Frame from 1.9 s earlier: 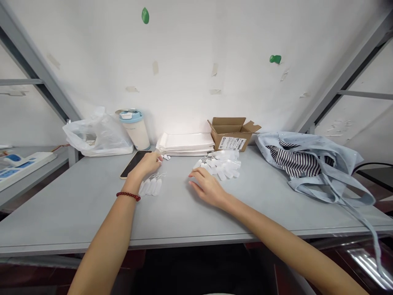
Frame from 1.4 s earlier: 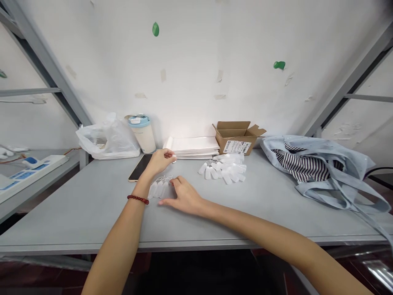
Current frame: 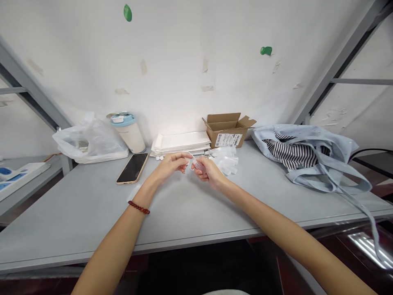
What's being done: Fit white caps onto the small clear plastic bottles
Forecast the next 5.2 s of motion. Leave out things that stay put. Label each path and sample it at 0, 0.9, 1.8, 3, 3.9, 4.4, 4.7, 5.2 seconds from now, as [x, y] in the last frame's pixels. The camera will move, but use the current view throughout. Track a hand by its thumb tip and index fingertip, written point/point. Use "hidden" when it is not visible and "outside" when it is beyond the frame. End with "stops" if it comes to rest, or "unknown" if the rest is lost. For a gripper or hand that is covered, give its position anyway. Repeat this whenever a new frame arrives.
small white cap: [192, 157] [195, 163] [196, 165] [190, 163] stops
left hand: [189, 162]/[193, 160] [196, 164]/[197, 168] [197, 167]/[198, 167] [194, 159]/[186, 169] [193, 160]/[187, 169] [193, 158]/[188, 172] [194, 159]/[188, 173] [193, 156]/[186, 170]
right hand: [197, 161]/[194, 168] [197, 161]/[196, 173] [199, 151]/[198, 172] [193, 160]/[197, 169] [193, 158]/[197, 166] [193, 160]/[194, 166] [194, 158]/[201, 166] [192, 163]/[190, 162]

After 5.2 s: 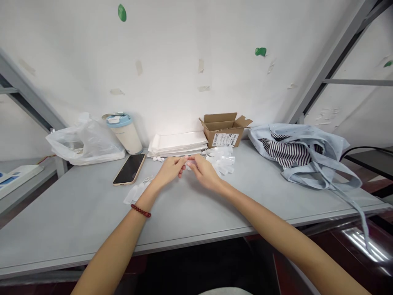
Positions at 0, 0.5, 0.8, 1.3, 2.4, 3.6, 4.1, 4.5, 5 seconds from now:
small clear plastic bottle: hidden hidden hidden hidden hidden hidden [150, 192] [146, 189] [163, 185]
left hand: [189, 156]/[183, 170] [191, 162]/[186, 174] [190, 164]/[185, 174] [156, 165]/[165, 158] [162, 166]/[168, 164] [170, 165]/[174, 159] [163, 161]/[166, 157] [160, 154]/[161, 152] [164, 155]/[165, 153]
right hand: [189, 163]/[187, 163] [187, 166]/[190, 174] [187, 166]/[190, 176] [198, 165]/[192, 153] [188, 170]/[183, 170] [155, 200]/[162, 202] [156, 197]/[159, 197] [135, 202]/[147, 183] [162, 194]/[161, 179]

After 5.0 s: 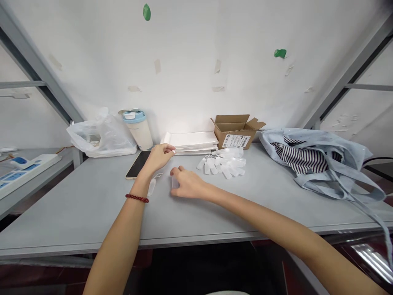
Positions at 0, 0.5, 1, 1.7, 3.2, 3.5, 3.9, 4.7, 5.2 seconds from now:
small clear plastic bottle: [174, 182] [203, 164] [204, 162] [206, 164] [207, 166] stops
small white cap: [174, 152] [189, 158] [198, 158] [204, 162] [204, 166] [203, 165] [203, 165] [201, 164] [201, 162]
left hand: [176, 152]/[177, 151] [191, 158]/[191, 157] [201, 159]/[201, 157] [205, 164]/[203, 162] [206, 167]/[206, 170] [207, 163]/[205, 169] [207, 164]/[206, 169] [204, 160]/[198, 170] [204, 160]/[201, 165]
right hand: [174, 191]/[172, 176] [201, 167]/[201, 160] [206, 161]/[205, 161] [206, 166]/[208, 164] [206, 167]/[208, 166] [205, 166]/[206, 166] [205, 167]/[207, 165] [206, 169]/[206, 165] [207, 160]/[214, 167]

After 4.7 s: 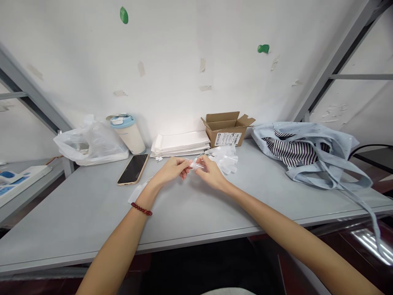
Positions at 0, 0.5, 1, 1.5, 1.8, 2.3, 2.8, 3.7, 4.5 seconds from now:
small clear plastic bottle: [197, 166] [199, 167] [200, 167] [199, 167] [199, 167] [207, 159] [200, 166] hidden hidden
left hand: [194, 160]/[189, 172] [194, 161]/[192, 166] [192, 159]/[192, 169] [195, 161]/[192, 172] [195, 165]/[190, 175] [156, 160]/[162, 158] [158, 165]/[166, 160] unknown
right hand: [197, 170]/[197, 165] [197, 160]/[205, 167] [198, 161]/[195, 159] [197, 158]/[207, 166] [197, 158]/[209, 165] [209, 152]/[203, 148] [204, 158]/[199, 157] [198, 164]/[195, 165] [143, 189]/[150, 192]

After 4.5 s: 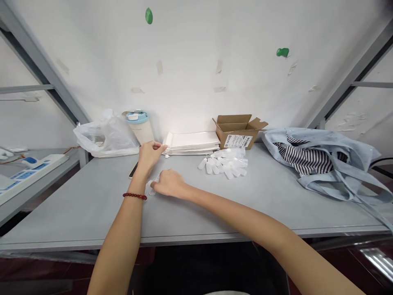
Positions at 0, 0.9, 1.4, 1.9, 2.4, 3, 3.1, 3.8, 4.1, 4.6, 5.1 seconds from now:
small clear plastic bottle: [152, 187] [189, 173] [203, 165] stops
small white cap: [166, 147] [174, 151] [200, 161] stops
left hand: [167, 145]/[164, 148] [180, 151]/[177, 156] [200, 161]/[201, 161] [204, 167]/[206, 165] [205, 163]/[205, 163] [203, 162]/[199, 168] [203, 163]/[200, 167] [202, 157]/[198, 166] [203, 160]/[197, 169] [205, 163]/[204, 167] [204, 158]/[199, 169]
right hand: [154, 184]/[159, 188] [187, 173]/[190, 177] [205, 161]/[204, 168] [202, 163]/[205, 171] [203, 160]/[206, 169] [202, 157]/[209, 168] [202, 158]/[209, 168] [201, 161]/[200, 161] [201, 161]/[201, 164] [203, 156]/[210, 168] [204, 159]/[201, 159]

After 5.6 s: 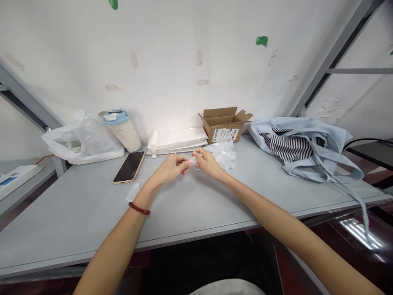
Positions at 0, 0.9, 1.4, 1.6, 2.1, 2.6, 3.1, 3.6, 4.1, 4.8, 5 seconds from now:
small clear plastic bottle: [196, 162] [197, 164] [208, 153] [206, 155] hidden hidden hidden hidden hidden hidden hidden
small clear plastic bottle: [132, 193] [132, 193] [132, 193] [132, 193] [132, 193] [132, 193] [131, 192] [171, 172] [189, 161] stops
small white cap: hidden hidden hidden hidden [157, 155] [155, 151] [147, 143] [168, 145] [174, 143] [185, 154] [186, 155]
left hand: [193, 162]/[189, 171] [196, 163]/[191, 173] [162, 155]/[165, 156] [151, 159]/[155, 156] [153, 159]/[159, 156] [157, 153]/[157, 148] [153, 144]/[149, 142] [170, 148]/[170, 145] [176, 145]/[174, 142] [189, 152]/[186, 155] [189, 154]/[187, 156]
right hand: [194, 153]/[192, 157] [192, 152]/[195, 162] [203, 143]/[205, 143] [203, 145]/[204, 144] [193, 153]/[189, 155] [162, 176]/[161, 178] [130, 191]/[136, 189] [172, 172]/[175, 170] [189, 159]/[192, 158] stops

